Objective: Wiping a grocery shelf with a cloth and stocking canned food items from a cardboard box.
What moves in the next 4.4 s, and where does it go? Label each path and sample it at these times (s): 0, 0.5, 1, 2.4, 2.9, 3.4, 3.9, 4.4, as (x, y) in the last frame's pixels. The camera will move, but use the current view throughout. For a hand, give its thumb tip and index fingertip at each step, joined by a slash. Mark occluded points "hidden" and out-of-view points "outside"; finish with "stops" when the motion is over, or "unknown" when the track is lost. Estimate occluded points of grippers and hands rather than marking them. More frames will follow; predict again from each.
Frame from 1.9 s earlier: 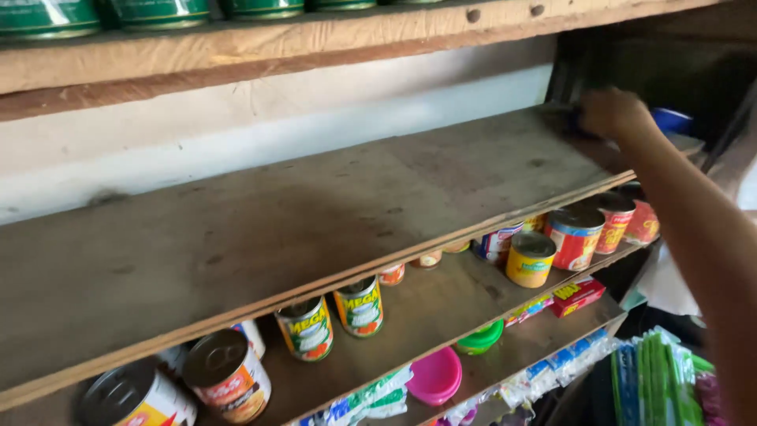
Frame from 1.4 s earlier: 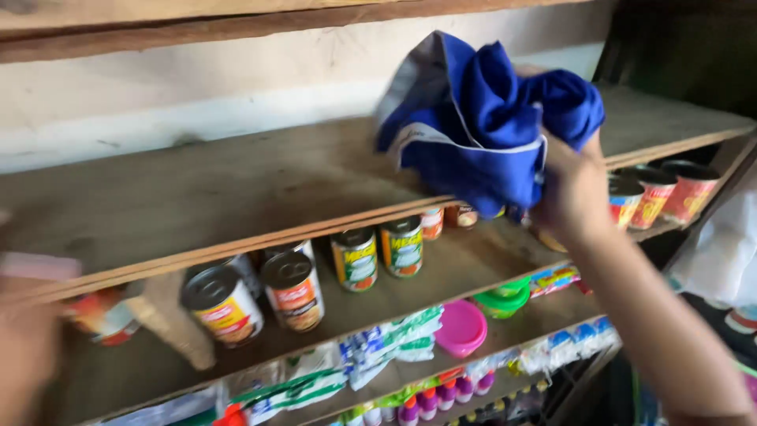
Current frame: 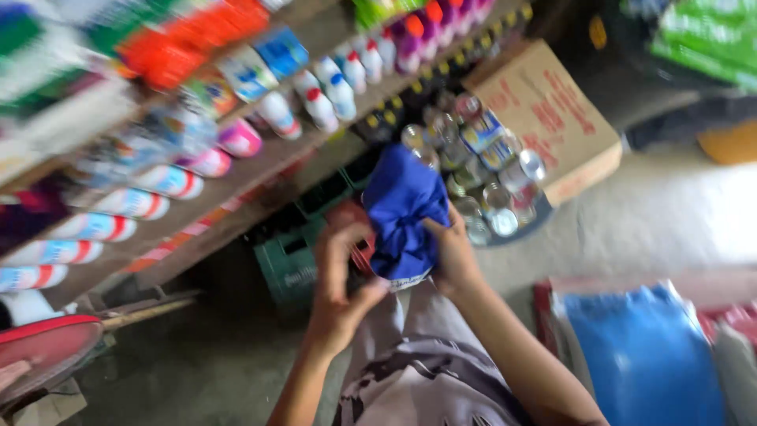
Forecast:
blue cloth: (405, 215) (444, 215) (440, 235) hidden hidden (503, 133) (504, 220) (472, 203)
large silver-topped can: (524, 169) (524, 169) (510, 156) hidden hidden hidden (504, 177) (523, 169)
left hand: (381, 288)/(368, 231) (449, 218)/(421, 203) (444, 231)/(418, 227) unknown
right hand: (422, 225)/(421, 195) (486, 201)/(479, 191) (492, 169)/(514, 161) unknown

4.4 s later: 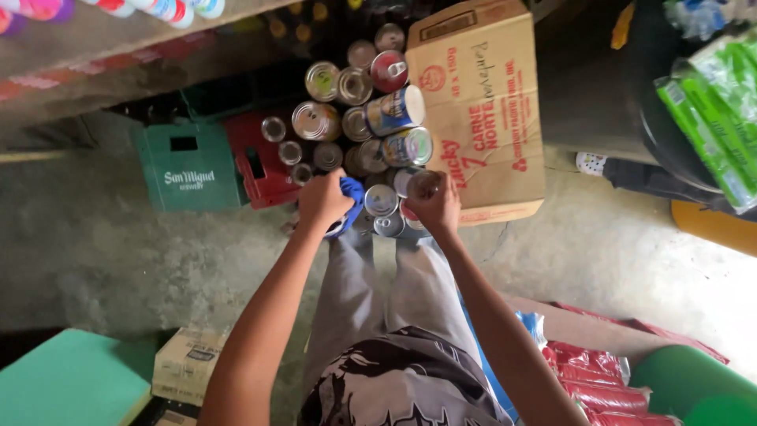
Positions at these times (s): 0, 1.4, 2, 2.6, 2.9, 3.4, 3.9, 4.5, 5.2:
blue cloth: (348, 201) (311, 197) (301, 216) (304, 202) (309, 197) (302, 211) (295, 240) (281, 236) (308, 235)
large silver-topped can: (426, 187) (313, 153) (313, 153) hidden hidden hidden hidden hidden hidden
can with green and blue label: (407, 148) (405, 144) (340, 163) (320, 160) (325, 173) stops
can with blue and yellow label: (395, 110) (395, 110) (395, 110) (395, 110) (395, 110) (395, 110) (373, 104) (355, 119) (358, 137)
left hand: (345, 199)/(343, 187) (316, 191)/(302, 169) (305, 209)/(295, 186) (315, 192)/(301, 156) (320, 190)/(297, 149) (307, 211)/(284, 181) (298, 239)/(284, 219) (285, 234)/(275, 213) (314, 234)/(303, 210)
right hand: (404, 200)/(434, 173) (400, 153)/(437, 128) (325, 177)/(339, 143) (310, 181)/(308, 135) (349, 168)/(369, 134) (381, 117)/(413, 112) (346, 116)/(385, 93) (340, 145)/(355, 96) (505, 168)/(522, 162)

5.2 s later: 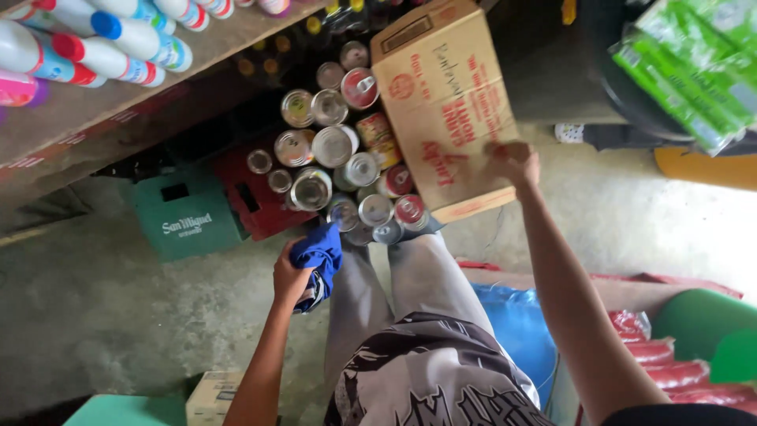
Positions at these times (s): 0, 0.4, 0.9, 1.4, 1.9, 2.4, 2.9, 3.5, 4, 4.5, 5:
blue cloth: (317, 260) (402, 242) (397, 243) (423, 237) (401, 268) (422, 268) (428, 257) (684, 33) (631, 71) hidden hidden
Lucky 7 cardboard box: (447, 109) (484, 117) (488, 136) (472, 126) (468, 130) (469, 136) (495, 130) (519, 195) stops
red and yellow Lucky 7 can: hidden (521, 151) (521, 151) (521, 151) (521, 151) (524, 125) (563, 116) hidden hidden hidden hidden
left hand: (323, 259)/(308, 238) (400, 254)/(388, 219) (396, 267)/(404, 210) (420, 257)/(436, 205) (398, 279)/(391, 229) (419, 282)/(415, 226) (428, 275)/(432, 231) (681, 87)/(684, 5) (603, 120)/outside unknown
right hand: (491, 158)/(506, 149) (474, 207)/(483, 201) (435, 262)/(421, 226) (490, 145)/(496, 133) (534, 110)/(531, 98) (508, 134)/(520, 114) (546, 116)/(560, 108) (596, 75)/(560, 46) (497, 141)/(513, 50) unknown

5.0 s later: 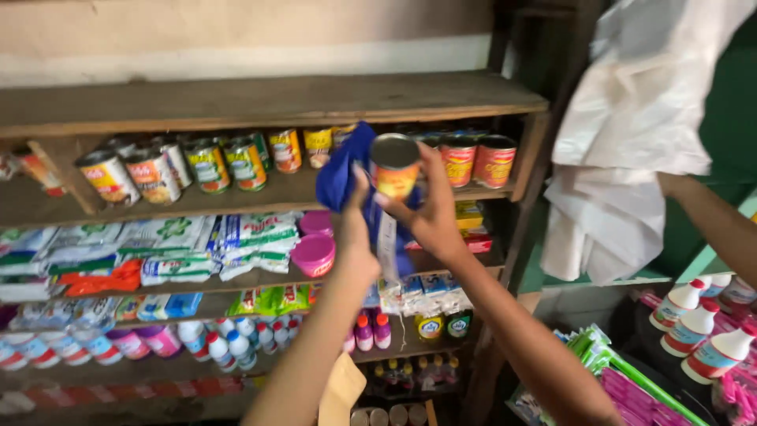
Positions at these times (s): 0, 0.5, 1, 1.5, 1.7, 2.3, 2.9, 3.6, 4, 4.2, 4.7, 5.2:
blue cloth: (357, 189) (362, 108) (353, 113) (347, 127) (356, 138) (351, 134) (355, 136) (347, 130) (349, 274) outside outside outside
red and yellow Lucky 7 can: (394, 167) (407, 103) (509, 43) (504, 44) (498, 40) (481, 48) (477, 49) (455, 40) stops
left hand: (372, 161)/(362, 186) (378, 117)/(364, 112) (356, 127)/(345, 91) (351, 139)/(340, 120) (355, 145)/(341, 127) (355, 133)/(339, 126) (360, 136)/(339, 128) (351, 135)/(329, 117) (354, 266)/(345, 268) outside/(389, 425) outside outside
right hand: (372, 202)/(404, 140) (381, 133)/(411, 86) (488, 65)/(519, 33) (498, 62)/(515, 38) (491, 57)/(511, 35) (493, 64)/(491, 39) (493, 47)/(491, 40) (499, 39)/(484, 18) (510, 185)/(504, 172) (439, 331)/(432, 331) outside outside

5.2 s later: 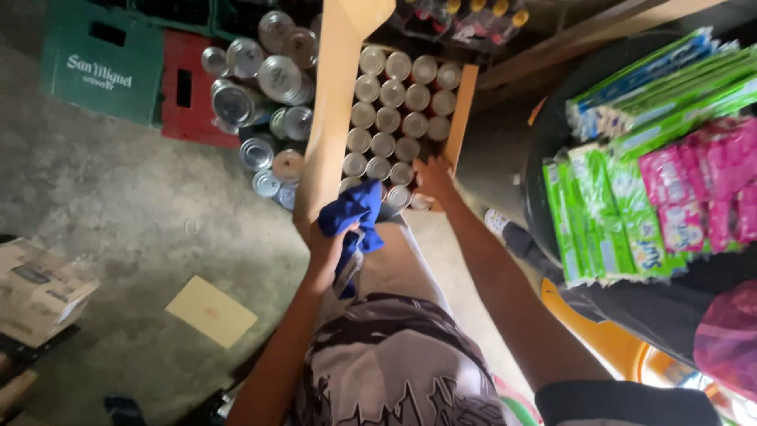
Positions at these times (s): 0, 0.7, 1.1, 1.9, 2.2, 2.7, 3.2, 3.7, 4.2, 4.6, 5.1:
blue cloth: (354, 219) (511, 100) (518, 59) outside outside hidden hidden (628, 313) outside hidden outside
red and yellow Lucky 7 can: (422, 199) hidden hidden (608, 259) hidden hidden hidden hidden hidden hidden hidden
left hand: (365, 220)/(348, 208) (488, 128)/(496, 82) (524, 92)/(526, 35) outside unknown
right hand: (416, 186)/(418, 165) (553, 94)/(521, 77) (504, 62)/(491, 44) outside outside (695, 94)/outside (552, 53)/outside unknown

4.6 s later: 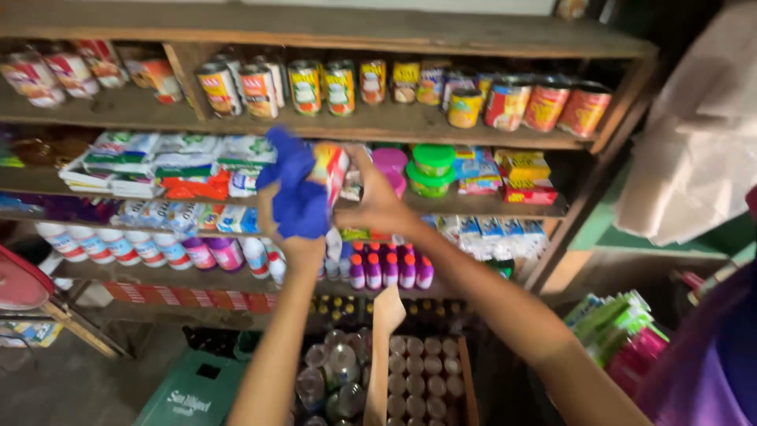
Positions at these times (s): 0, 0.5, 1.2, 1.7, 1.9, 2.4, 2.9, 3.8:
blue cloth: (296, 187) (347, 224) (412, 121) outside (406, 21) (406, 31) (399, 19) (394, 25)
red and yellow Lucky 7 can: (330, 173) (357, 164) (457, 75) outside (576, 8) outside outside (563, 29)
left hand: (323, 191)/(292, 183) (341, 180)/(344, 184) (442, 117)/(425, 99) (426, 16)/outside (396, 33)/(390, 7) (400, 36)/(390, 20) (395, 31)/(382, 9) (393, 30)/(381, 16)
right hand: (330, 224)/(338, 151) (357, 201)/(356, 119) (437, 134)/(469, 53) (564, 27)/outside (583, 39)/outside (487, 20)/outside (293, 182)/(279, 162) (558, 46)/(594, 27)

